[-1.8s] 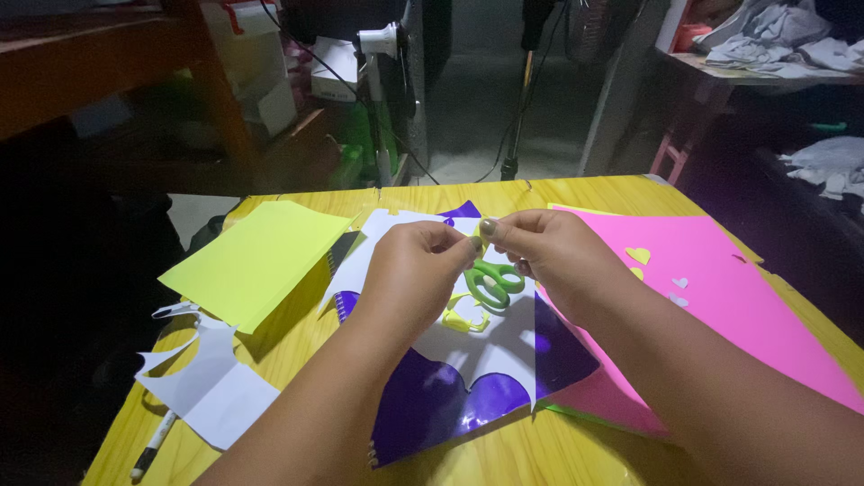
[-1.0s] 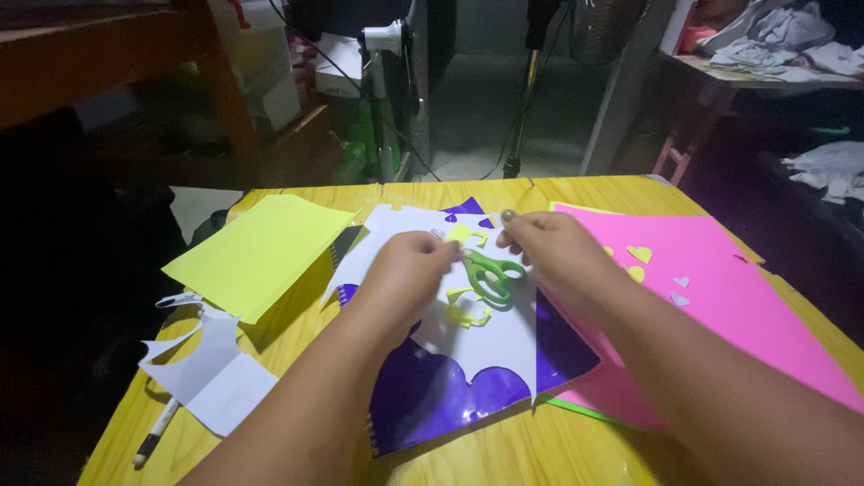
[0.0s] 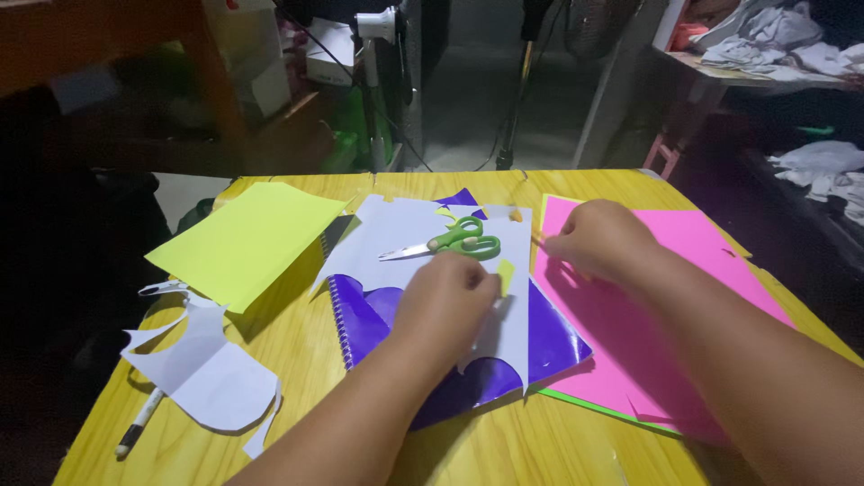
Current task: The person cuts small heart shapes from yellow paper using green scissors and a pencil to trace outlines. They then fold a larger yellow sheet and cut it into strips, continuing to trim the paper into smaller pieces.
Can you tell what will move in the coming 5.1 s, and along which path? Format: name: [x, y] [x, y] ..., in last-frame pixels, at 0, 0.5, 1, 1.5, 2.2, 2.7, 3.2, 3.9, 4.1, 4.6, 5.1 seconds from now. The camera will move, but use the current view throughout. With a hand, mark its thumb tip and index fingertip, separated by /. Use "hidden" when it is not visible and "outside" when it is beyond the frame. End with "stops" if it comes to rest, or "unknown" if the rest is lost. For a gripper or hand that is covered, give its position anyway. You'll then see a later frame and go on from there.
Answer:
small yellow paper piece: [505, 274] [488, 249] [488, 290] [488, 287] [479, 274] [476, 264] [474, 264] [474, 252] [473, 256] [461, 254] [462, 257]
orange pencil: [537, 239] [486, 198] [482, 238] [531, 175] [540, 217] [542, 222] [545, 203] [534, 202] [536, 205] [512, 199] [512, 201]
left hand: [495, 280]/[484, 292] [474, 261]/[463, 262] [475, 287]/[469, 279] [480, 291]/[480, 277] [489, 335]/[479, 291] [493, 326]/[476, 274] [485, 322]/[478, 287] [486, 323]/[482, 270] [483, 323]/[478, 273] [471, 309]/[462, 271] [474, 309]/[462, 268]
right hand: [550, 249]/[572, 252] [494, 226]/[494, 250] [494, 283]/[495, 276] [511, 237]/[508, 230] [481, 224]/[483, 241] [484, 224]/[486, 231] [498, 195]/[493, 221] [511, 183]/[488, 219] [484, 195]/[478, 218] [466, 219]/[484, 228] [468, 225]/[484, 232]

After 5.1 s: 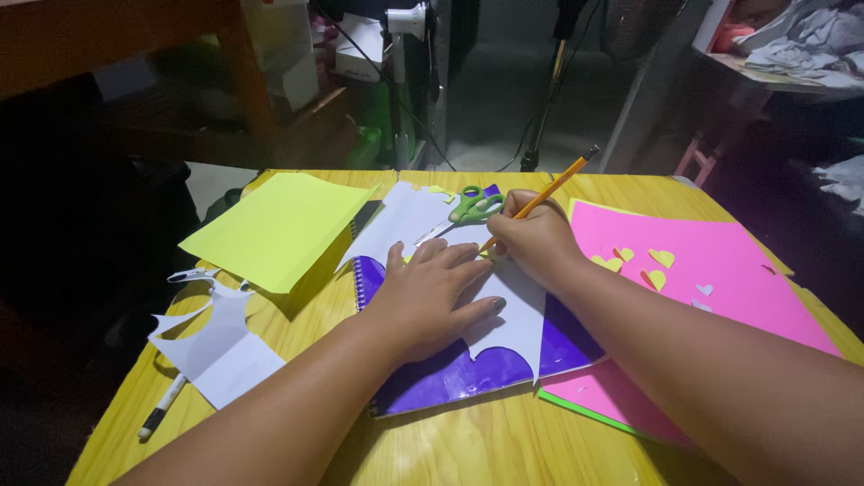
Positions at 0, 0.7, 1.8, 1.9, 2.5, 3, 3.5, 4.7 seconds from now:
orange pencil: [539, 200] [542, 198] [542, 198] [542, 197] [559, 205] [548, 210] [548, 210] [535, 205]
left hand: [495, 309]/[484, 266] [501, 324]/[490, 272] [501, 326]/[473, 257] [502, 327]/[474, 257] [500, 332]/[478, 273] [502, 319]/[476, 256] stops
right hand: [492, 223]/[508, 230] [495, 221]/[509, 230] [499, 229]/[519, 238] [497, 229]/[517, 240] [512, 226]/[528, 240] [504, 231]/[521, 244] [503, 228]/[517, 242] [491, 224]/[504, 234]

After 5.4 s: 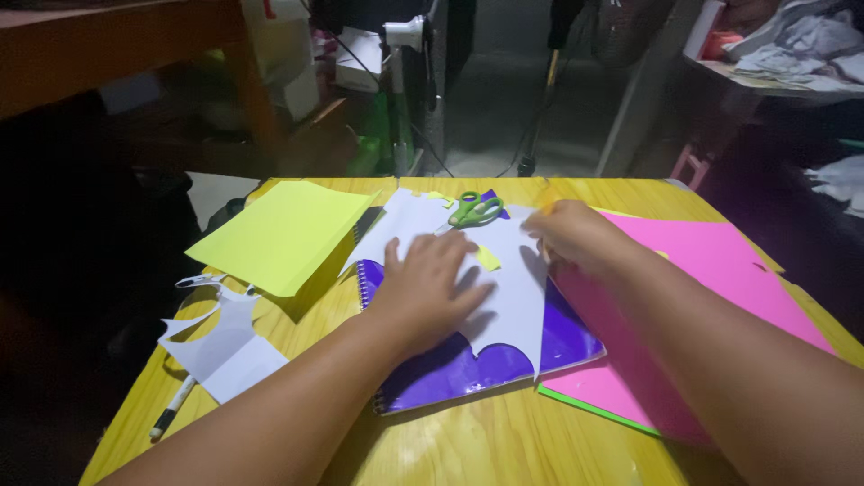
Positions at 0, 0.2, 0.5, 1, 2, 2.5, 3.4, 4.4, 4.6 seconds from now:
small yellow paper piece: [487, 258] [488, 257] [482, 254] [476, 243] [484, 200] [469, 182] [464, 170] stops
green scissors: [471, 213] [471, 213] [471, 209] [477, 220] [521, 175] [524, 193] [501, 219] stops
orange pencil: [547, 212] [529, 224] [550, 229] [593, 238] stops
left hand: [491, 289]/[470, 247] [485, 266]/[463, 234] [489, 274]/[473, 249] [470, 241]/[463, 254] [481, 204]/[476, 225] [463, 191]/[465, 212] [459, 178]/[463, 193] [464, 176]/[464, 194] [465, 174]/[465, 194]
right hand: [523, 226]/[529, 240] [524, 251]/[544, 244] [498, 208]/[490, 192] [499, 224]/[490, 215] [504, 206]/[498, 213] [534, 192]/[518, 238] [517, 223]/[506, 260] [508, 229]/[497, 266] [507, 235]/[499, 258]

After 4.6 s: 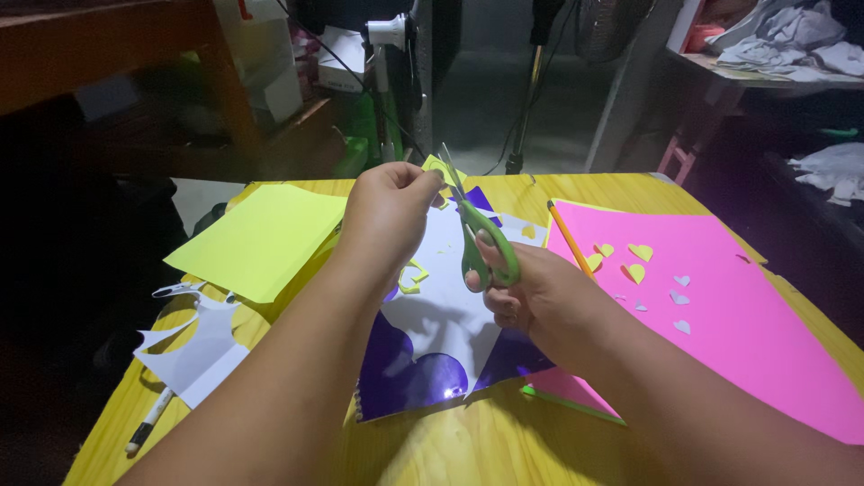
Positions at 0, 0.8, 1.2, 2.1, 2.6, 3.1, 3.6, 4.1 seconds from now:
small yellow paper piece: [443, 171] [440, 181] [441, 182] [443, 192] [460, 186] [455, 185] [457, 181] [463, 173]
green scissors: [474, 223] [474, 227] [474, 226] [475, 228] [490, 223] [488, 226] [491, 220] [485, 213]
left hand: [442, 174]/[443, 194] [443, 185]/[444, 195] [444, 189]/[446, 198] [441, 199]/[438, 211] [453, 201]/[451, 224] [445, 196]/[446, 219] [434, 175]/[443, 203] [460, 182]/[463, 194]
right hand: [486, 235]/[480, 259] [488, 239]/[483, 273] [490, 239]/[484, 276] [496, 248]/[487, 275] [503, 231]/[494, 259] [505, 236]/[499, 271] [505, 234]/[495, 273] [496, 232]/[482, 266]

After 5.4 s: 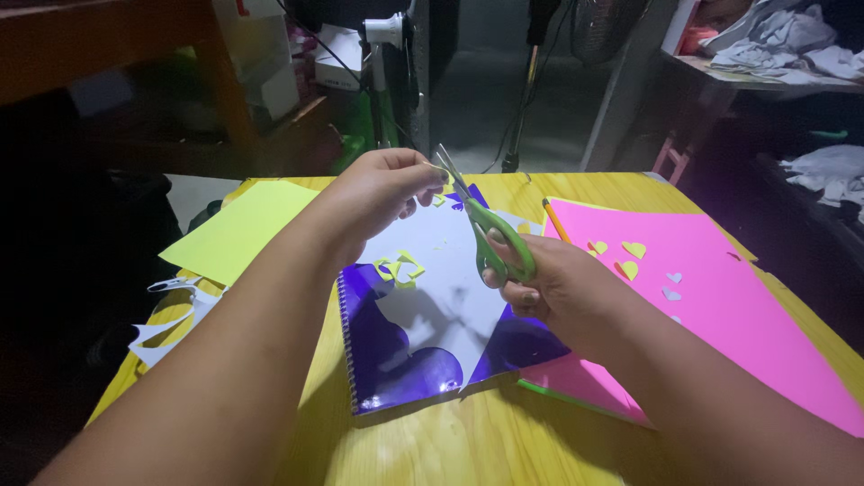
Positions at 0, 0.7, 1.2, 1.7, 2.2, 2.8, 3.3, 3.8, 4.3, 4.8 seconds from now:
small yellow paper piece: [444, 177] [438, 179] [432, 170] [433, 195] [454, 220] [463, 231] [468, 231] [475, 233] [457, 228] [453, 235]
green scissors: [481, 219] [477, 221] [477, 235] [465, 256] [463, 271] stops
left hand: [443, 178]/[440, 193] [440, 180]/[435, 191] [428, 176]/[430, 184] [427, 210]/[441, 215] [448, 233]/[459, 243] [473, 242]/[472, 243] [465, 241]/[478, 244] [467, 251]/[479, 250] [452, 239]/[463, 245] [448, 241]/[454, 246]
right hand: [499, 230]/[491, 269] [498, 230]/[485, 262] [488, 259]/[491, 274] [496, 280]/[512, 261] [481, 225]/[473, 225] [474, 222]/[476, 229] [486, 223]/[488, 243] [498, 231]/[498, 243] [485, 230]/[479, 234] [476, 235]/[473, 241]

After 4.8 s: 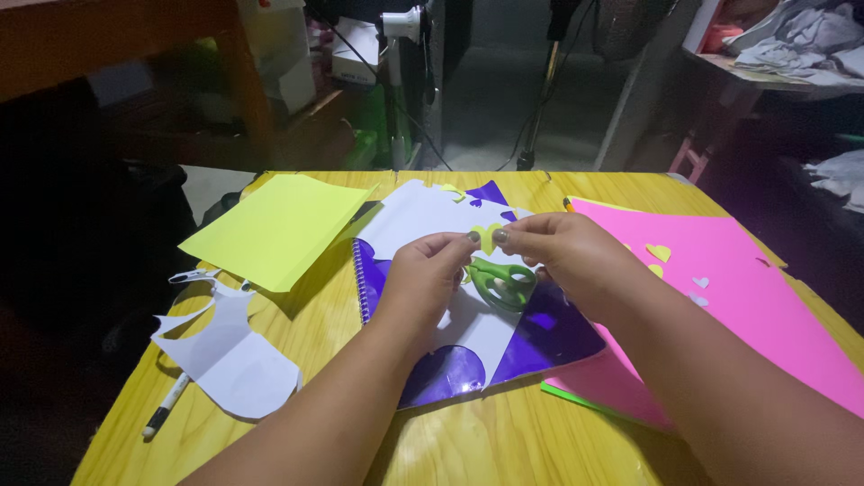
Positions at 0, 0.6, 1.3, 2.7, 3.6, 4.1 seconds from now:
small yellow paper piece: [486, 238] [490, 238] [646, 252] hidden [699, 260] [699, 260]
green scissors: [495, 279] [495, 279] [495, 279] [495, 279] [510, 274] [518, 259]
left hand: [475, 242]/[480, 248] [488, 248]/[491, 261] [635, 309]/[621, 276] [625, 279]/[622, 262] [438, 267]/[416, 254] [361, 228]/[342, 196]
right hand: [503, 238]/[499, 243] [509, 234]/[500, 243] [660, 242]/[654, 245] [663, 229]/[667, 227] [502, 294]/[527, 277] [512, 272]/[528, 259]

